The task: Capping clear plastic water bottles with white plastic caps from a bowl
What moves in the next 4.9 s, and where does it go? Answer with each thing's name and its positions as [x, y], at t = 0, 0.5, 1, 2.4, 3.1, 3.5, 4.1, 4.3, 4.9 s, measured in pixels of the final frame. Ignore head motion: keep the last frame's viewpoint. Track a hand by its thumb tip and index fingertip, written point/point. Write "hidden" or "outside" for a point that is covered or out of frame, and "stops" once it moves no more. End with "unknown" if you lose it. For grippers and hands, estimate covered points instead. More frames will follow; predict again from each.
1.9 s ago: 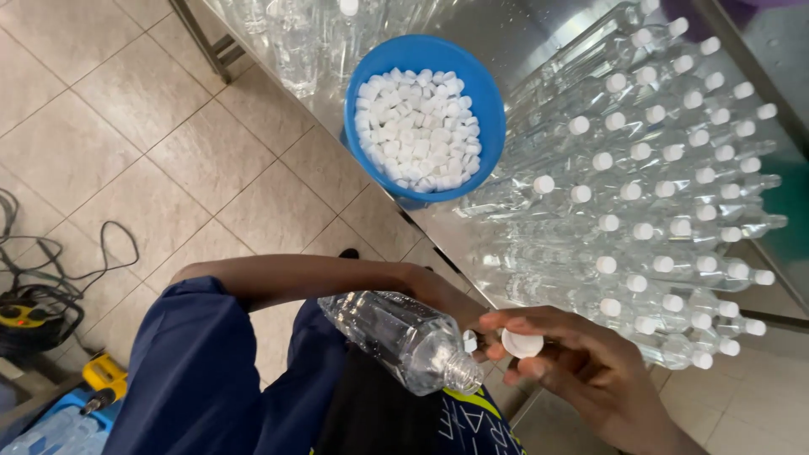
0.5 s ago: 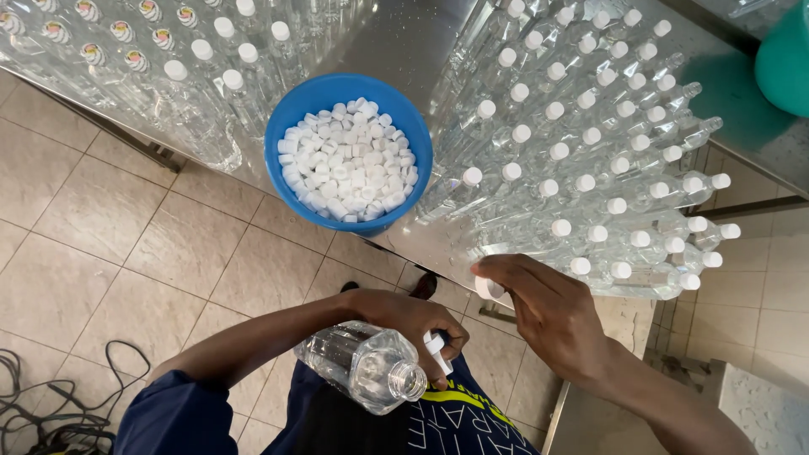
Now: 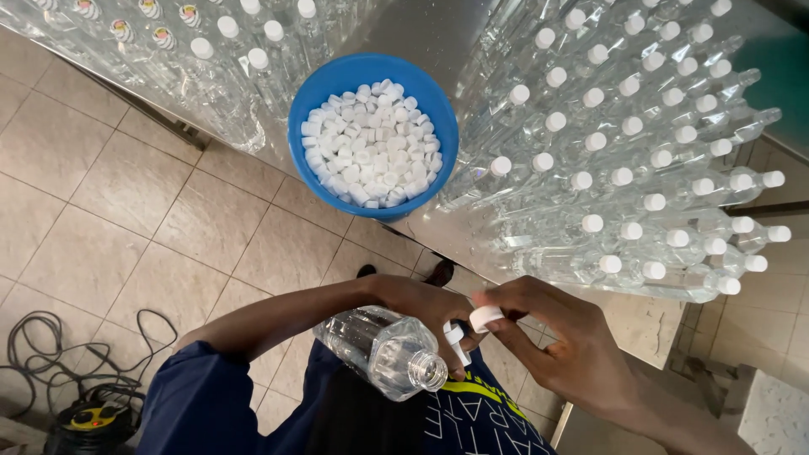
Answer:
clear plastic water bottle: [382, 350] [397, 345] [410, 341] [408, 352] [421, 313] [424, 326] outside outside [792, 125]
white bottle cap: [487, 317] [442, 344] [465, 363] [482, 379] [494, 359] [502, 345] outside outside outside
handful of white caps: [455, 341] [463, 331] [469, 323] hidden hidden [495, 297] [520, 186] [522, 195] [595, 210]
left hand: [461, 375]/[458, 347] [469, 329]/[484, 337] [475, 336]/[489, 345] [483, 334]/[497, 349] [400, 295]/[399, 289] [498, 323]/[513, 317] [546, 174]/[522, 169] [544, 179]/[521, 175] [614, 187]/[599, 185]
right hand: [493, 326]/[480, 288] [453, 367]/[432, 329] [472, 382]/[450, 348] [476, 371]/[467, 362] unknown

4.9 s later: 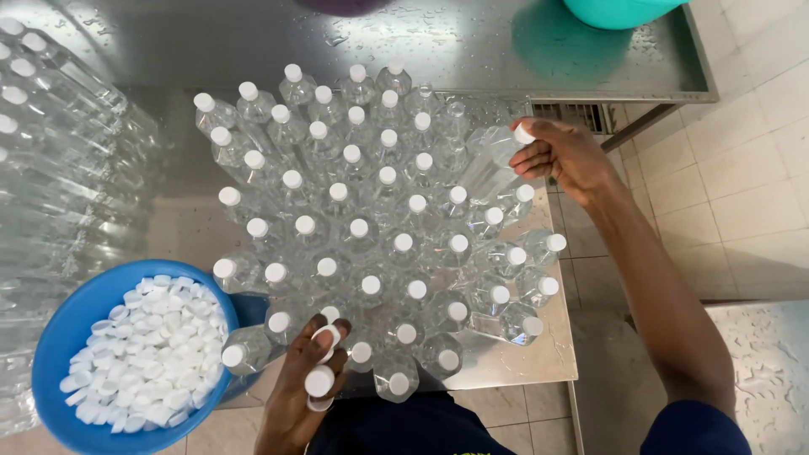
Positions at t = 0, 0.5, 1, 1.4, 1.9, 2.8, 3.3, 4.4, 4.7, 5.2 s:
clear plastic water bottle: [490, 161] [471, 196] [476, 187] [476, 187] [476, 187] hidden hidden hidden hidden hidden
white bottle cap: [525, 133] [489, 173] [493, 167] [493, 167] [493, 167] hidden hidden hidden hidden hidden
handful of white caps: [321, 369] [383, 336] [380, 348] [350, 352] [343, 342] [351, 340] [313, 351] [354, 338] [326, 352] [300, 358]
white bottle cap: hidden hidden [386, 310] [498, 131] [495, 137] hidden hidden [487, 130] stops
white bottle cap: hidden hidden hidden hidden hidden hidden hidden [393, 226] [461, 106] [462, 111]
left hand: [329, 334]/[323, 332] [386, 294]/[389, 307] [381, 300]/[407, 296] [348, 306]/[354, 312] [342, 298]/[346, 307] [348, 296]/[355, 304] [310, 312]/[314, 322] [352, 292]/[370, 265] [318, 305]/[335, 314] [287, 312]/[298, 320]
right hand: [527, 126]/[510, 131] [489, 165]/[485, 162] [393, 305]/[386, 293] [499, 124]/[496, 115] [495, 130]/[492, 130] [441, 153]/[456, 135] [454, 137]/[450, 143] [408, 235]/[395, 217] [448, 107]/[459, 99] [464, 103]/[458, 107]

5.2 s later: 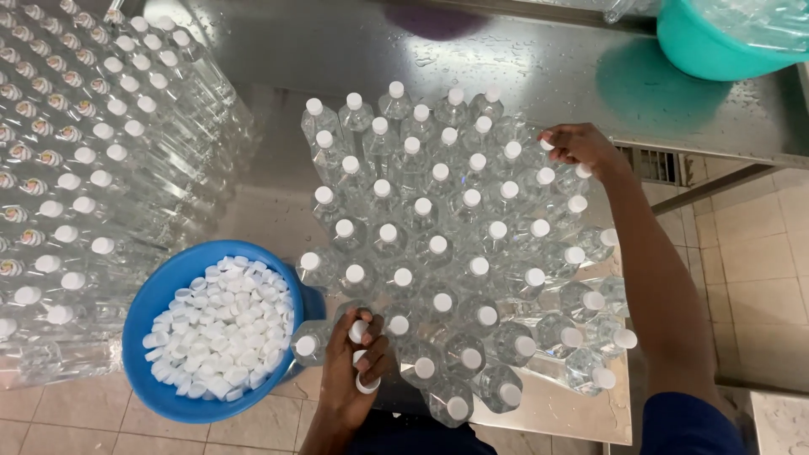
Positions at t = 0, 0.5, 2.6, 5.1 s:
handful of white caps: [362, 354] [397, 277] hidden hidden
blue bowl of white caps: [214, 331] [214, 331] [236, 305] hidden
left hand: [355, 308]/[366, 317] [389, 250]/[394, 251] [228, 378]/[223, 360] unknown
right hand: [549, 134]/[541, 136] [467, 251]/[457, 224] [485, 348]/[471, 310] outside

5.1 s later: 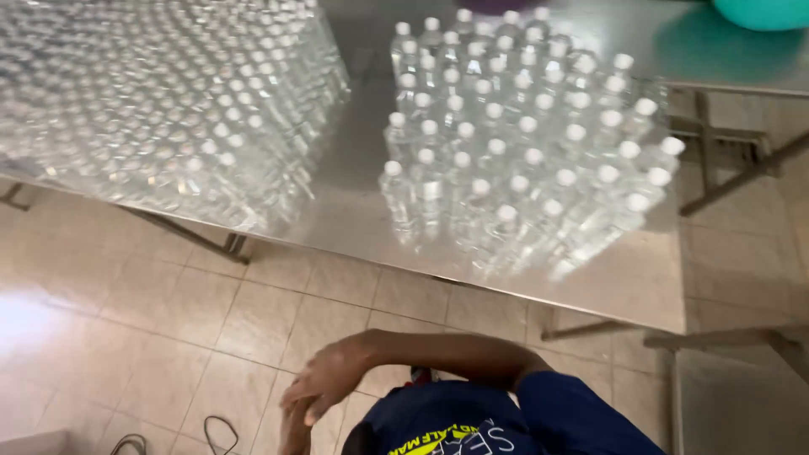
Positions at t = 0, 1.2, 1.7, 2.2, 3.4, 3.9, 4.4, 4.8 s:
clear plastic water bottle: [401, 206] [297, 142] [234, 123] [285, 190] [310, 36] [271, 1] outside outside
clear plastic water bottle: hidden hidden [335, 41] [335, 41] hidden hidden hidden [400, 75]
right hand: [309, 420]/[283, 404] [379, 198]/[372, 195] [322, 116]/[317, 114] [328, 158]/[346, 151] [344, 44]/[357, 37] unknown

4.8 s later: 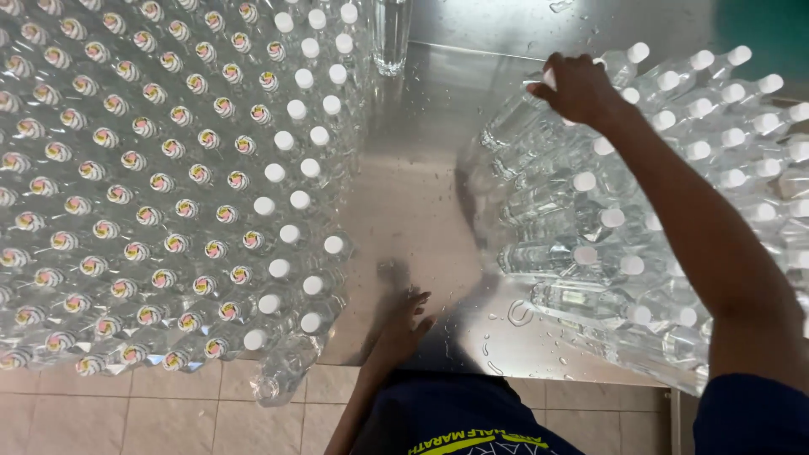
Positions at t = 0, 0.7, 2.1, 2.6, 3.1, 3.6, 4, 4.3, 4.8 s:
clear plastic water bottle: [516, 116] [459, 326] [443, 300] [423, 214] [378, 76] stops
clear plastic water bottle: hidden hidden hidden hidden hidden hidden [536, 205] [515, 216] [437, 311]
left hand: [434, 316]/[428, 293] [471, 345]/[471, 257] [463, 311]/[453, 254] [441, 229]/[398, 192] [435, 323]/[436, 315] [420, 319]/[424, 305] [439, 320]/[443, 308] [443, 320]/[441, 296] [450, 336]/[441, 278]
right hand: [532, 91]/[547, 76] [492, 264]/[487, 241] [502, 227]/[506, 228] [418, 172]/[426, 164] [367, 33]/[385, 15] [402, 66]/[412, 25] [568, 163]/[598, 155] [532, 196]/[552, 178] [478, 249]/[472, 221]

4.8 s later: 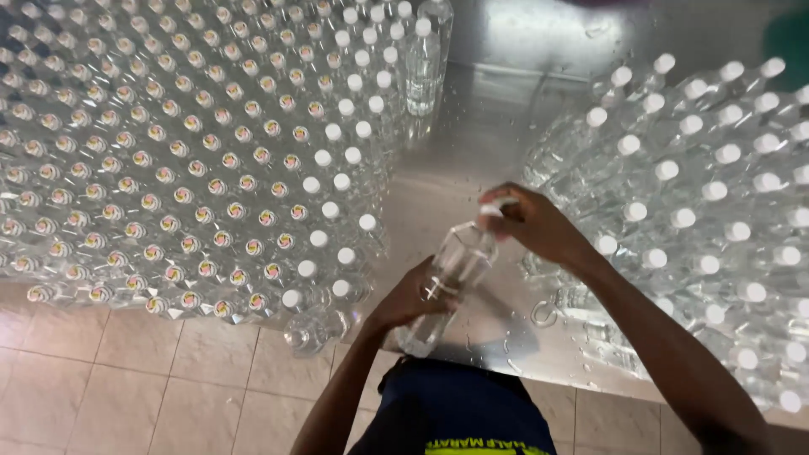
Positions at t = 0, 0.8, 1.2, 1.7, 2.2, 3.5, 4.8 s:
clear plastic water bottle: [449, 284] [446, 289] [442, 291] [451, 323] [449, 365] [405, 109] [405, 104]
left hand: [458, 308]/[455, 258] [452, 283]/[458, 269] [453, 297]/[452, 268] [453, 338]/[469, 296] [424, 373]/[486, 368] [437, 315]/[431, 285] [495, 315]/[491, 254]
right hand: [489, 225]/[486, 201] [490, 238]/[486, 222] [482, 230]/[464, 210] [496, 257]/[528, 275] [522, 347]/[530, 323] [409, 75]/[421, 69] [534, 281]/[555, 263]

